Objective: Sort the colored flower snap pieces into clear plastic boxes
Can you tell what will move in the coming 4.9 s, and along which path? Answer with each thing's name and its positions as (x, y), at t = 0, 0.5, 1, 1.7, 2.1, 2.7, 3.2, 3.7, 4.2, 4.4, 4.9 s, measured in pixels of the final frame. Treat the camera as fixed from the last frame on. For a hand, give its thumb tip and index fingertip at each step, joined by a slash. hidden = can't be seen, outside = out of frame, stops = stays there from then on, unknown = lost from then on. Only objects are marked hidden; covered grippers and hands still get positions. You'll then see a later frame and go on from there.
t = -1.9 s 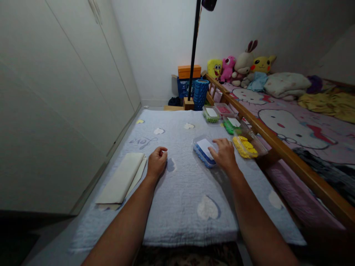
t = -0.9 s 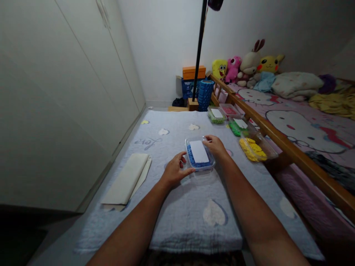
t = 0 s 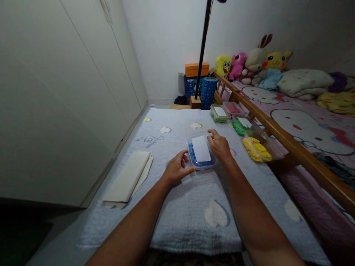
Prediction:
clear plastic box: (201, 154) (202, 154) (201, 154) (199, 153) (195, 152) (190, 153) (185, 149) (189, 145) (199, 140) (204, 140) (194, 134)
clear lid with white label: (201, 149) (201, 146) (201, 146) (199, 145) (194, 144) (222, 140) (220, 143) (219, 143) (223, 140) stops
blue flower snap pieces: (200, 156) (201, 156) (200, 156) (199, 156) (194, 156) (190, 153) (183, 149) (190, 141) (197, 139) (199, 145) (198, 155)
left hand: (197, 169)/(190, 152) (196, 169)/(190, 152) (196, 168)/(190, 152) (187, 161)/(187, 153) (187, 155)/(182, 153) (185, 156)/(178, 151) (177, 147)/(177, 141) (185, 142)/(186, 136) (203, 144)/(204, 144) (210, 147)/(211, 149) (196, 139)/(197, 140)
right hand: (209, 136)/(206, 131) (209, 145)/(207, 129) (211, 146)/(207, 139) (210, 151)/(209, 136) (206, 150)/(205, 144) (229, 146)/(232, 140) (227, 148)/(231, 141) (227, 147)/(231, 141) (230, 147)/(234, 141) stops

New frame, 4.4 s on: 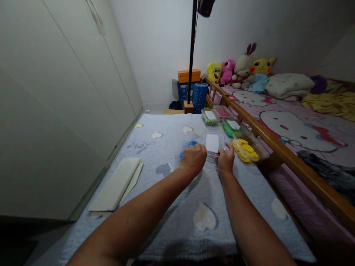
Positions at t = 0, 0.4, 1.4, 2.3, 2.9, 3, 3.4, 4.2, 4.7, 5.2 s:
clear plastic box: (193, 144) (183, 138) (190, 151) (189, 151) (185, 151) (185, 151) (181, 148) (182, 146) (182, 145) (186, 141)
clear lid with white label: (212, 143) (212, 143) hidden (189, 148) (185, 148) (184, 148) (181, 145) (182, 143) (182, 143) (186, 139)
blue flower snap pieces: (187, 149) (188, 159) stops
left hand: (198, 151)/(200, 152) (184, 143)/(187, 144) (181, 150)/(179, 151) (183, 153)/(178, 151) (177, 152)/(174, 149) (176, 152)/(173, 149) (174, 150)/(170, 147) (176, 149)/(172, 149) (175, 149)/(171, 150) (180, 153)/(174, 155)

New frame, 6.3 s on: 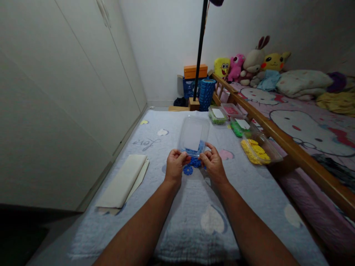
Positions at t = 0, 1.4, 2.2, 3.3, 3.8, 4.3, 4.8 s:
clear plastic box: (194, 137) (152, 117) stops
clear lid with white label: (193, 135) (152, 112) stops
clear plastic box: (261, 151) (261, 151) (261, 151) (258, 149) (222, 150) (222, 154) (222, 154)
plain clear lid: (262, 149) (262, 149) (262, 149) (259, 146) (223, 147) stops
yellow flower snap pieces: (256, 151) (256, 151) (256, 151) (249, 147) (216, 148) (219, 154) (219, 155)
left hand: (189, 152)/(181, 155) (150, 117)/(146, 118) (164, 125)/(159, 123) (189, 161)/(191, 153) (199, 169)/(199, 155) (197, 163)/(193, 152) (216, 165)/(211, 158)
right hand: (200, 154)/(204, 144) (216, 153)/(216, 145) (215, 153)/(214, 146) (252, 152)/(251, 148) (213, 158)/(210, 153) (225, 139)/(226, 137) (222, 136)/(221, 136)

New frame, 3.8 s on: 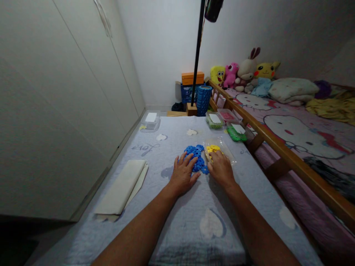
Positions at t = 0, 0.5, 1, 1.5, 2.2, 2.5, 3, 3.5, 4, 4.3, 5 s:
clear plastic box: (219, 154) (220, 158) (219, 158) (219, 160) (218, 161) (219, 162) (219, 161) (219, 160) (183, 147) (169, 149) (168, 148)
plain clear lid: (220, 151) (220, 155) (220, 154) (219, 152) (219, 153) (219, 154) (224, 145) (242, 144) (220, 152) (199, 150) (202, 150)
yellow flower snap pieces: (214, 152) (217, 158) (216, 159) (217, 160) (216, 160) (217, 161) (218, 160) (218, 161) (180, 148) (166, 150) (167, 151)
left hand: (197, 173)/(197, 159) (195, 167)/(192, 157) (213, 169)/(209, 162) (218, 166)/(208, 161) (216, 165)/(207, 160) (215, 166)/(207, 160) (215, 169)/(208, 159) (216, 164)/(209, 163) (175, 154)/(169, 153) (161, 156)/(156, 155) (161, 154)/(158, 154)
right hand: (211, 162)/(208, 157) (222, 143)/(223, 141) (219, 140)/(218, 140) (221, 137)/(220, 134) (229, 155)/(228, 141) (232, 156)/(230, 147) (240, 154)/(239, 146) (248, 155)/(252, 156) (221, 157)/(225, 157) (208, 158)/(213, 157) (205, 154)/(208, 154)

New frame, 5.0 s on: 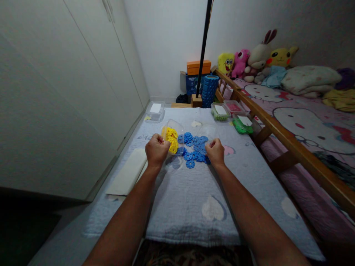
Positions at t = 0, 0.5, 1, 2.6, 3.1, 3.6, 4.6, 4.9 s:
clear plastic box: (172, 137) (182, 140) (194, 134) (202, 145) (202, 144) (200, 145) (196, 141) (197, 141)
plain clear lid: (206, 140) (219, 140) (224, 140) (205, 142) (203, 141) (201, 142) (196, 138) (197, 138)
yellow flower snap pieces: (171, 140) (183, 142) (194, 151) stops
left hand: (165, 144)/(163, 143) (176, 142)/(176, 140) (194, 141)/(197, 144) (191, 145)/(188, 150) (192, 146)/(188, 150) (193, 150)/(186, 148) (190, 147)/(184, 147) (190, 147)/(184, 147)
right hand: (208, 145)/(211, 145) (220, 147)/(225, 148) (222, 146)/(227, 147) (213, 146)/(211, 142) (213, 147)/(211, 141) (210, 146)/(212, 139) (203, 150)/(205, 141) (203, 150)/(205, 141)

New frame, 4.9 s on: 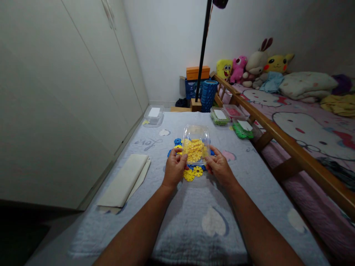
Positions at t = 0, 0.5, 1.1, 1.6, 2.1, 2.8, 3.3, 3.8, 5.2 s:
clear plastic box: (196, 146) (196, 146) (196, 145) (200, 141) (192, 137) (150, 105) (152, 107) stops
plain clear lid: (196, 143) (196, 143) (196, 142) (200, 138) (192, 134) (150, 101) (152, 104) stops
left hand: (190, 153)/(183, 152) (189, 153)/(182, 152) (189, 153)/(182, 152) (196, 156)/(187, 161) (187, 151)/(180, 158) (147, 111)/(145, 111) (148, 108)/(147, 109) (148, 109)/(147, 110) (192, 160)/(185, 149)

